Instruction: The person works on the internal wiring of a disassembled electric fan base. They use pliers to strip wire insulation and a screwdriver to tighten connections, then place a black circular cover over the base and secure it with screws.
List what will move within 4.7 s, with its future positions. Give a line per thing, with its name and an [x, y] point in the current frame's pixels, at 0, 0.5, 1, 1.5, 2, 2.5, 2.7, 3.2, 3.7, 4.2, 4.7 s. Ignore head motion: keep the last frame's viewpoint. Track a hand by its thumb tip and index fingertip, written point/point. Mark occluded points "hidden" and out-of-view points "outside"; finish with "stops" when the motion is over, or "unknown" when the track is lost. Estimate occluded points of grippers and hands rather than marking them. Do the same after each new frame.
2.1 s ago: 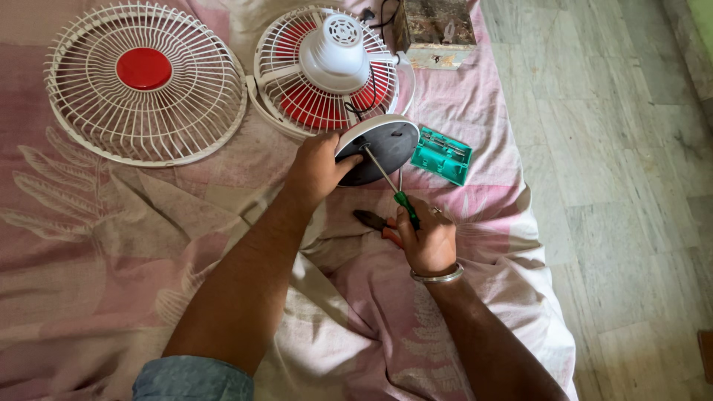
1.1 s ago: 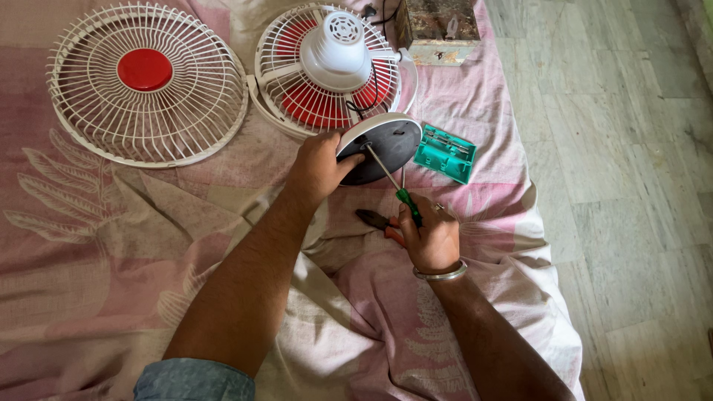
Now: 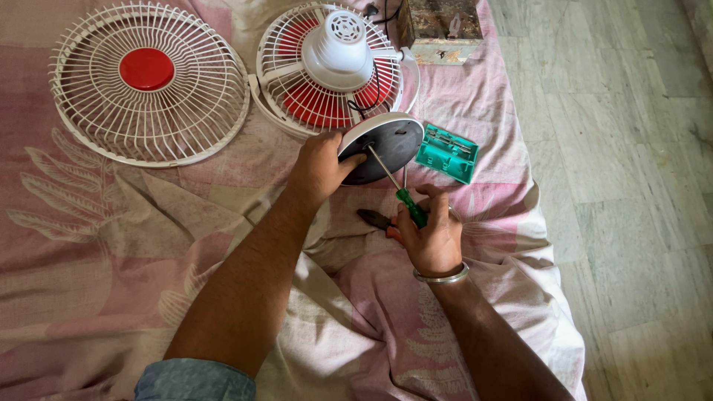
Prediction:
right hand: [404, 206]/[419, 189] [403, 202]/[408, 201] [398, 203]/[405, 201] [397, 205]/[403, 203] [400, 199]/[412, 197] [394, 205]/[411, 199] [403, 200]/[409, 202] [398, 196]/[408, 193] [396, 201]/[407, 198] [393, 197]/[404, 190] [388, 209]/[406, 188]

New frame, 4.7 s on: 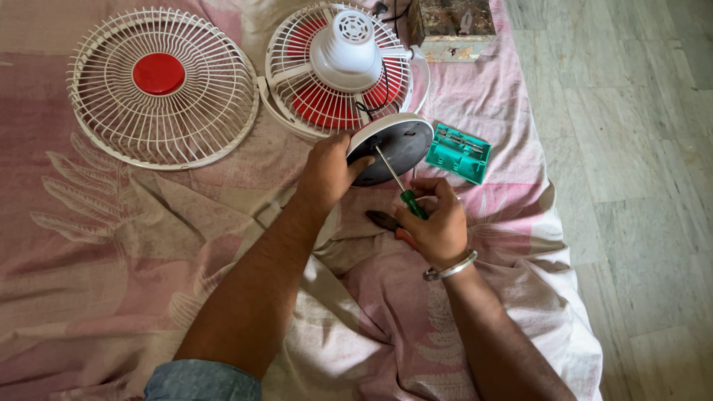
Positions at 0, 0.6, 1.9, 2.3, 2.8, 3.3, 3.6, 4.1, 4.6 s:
right hand: [399, 209]/[418, 188] [406, 202]/[418, 193] [411, 195]/[420, 191] [404, 198]/[414, 192] [401, 197]/[400, 198] [396, 202]/[406, 197] [401, 198]/[411, 199] [405, 199]/[416, 191] [404, 203]/[417, 197]

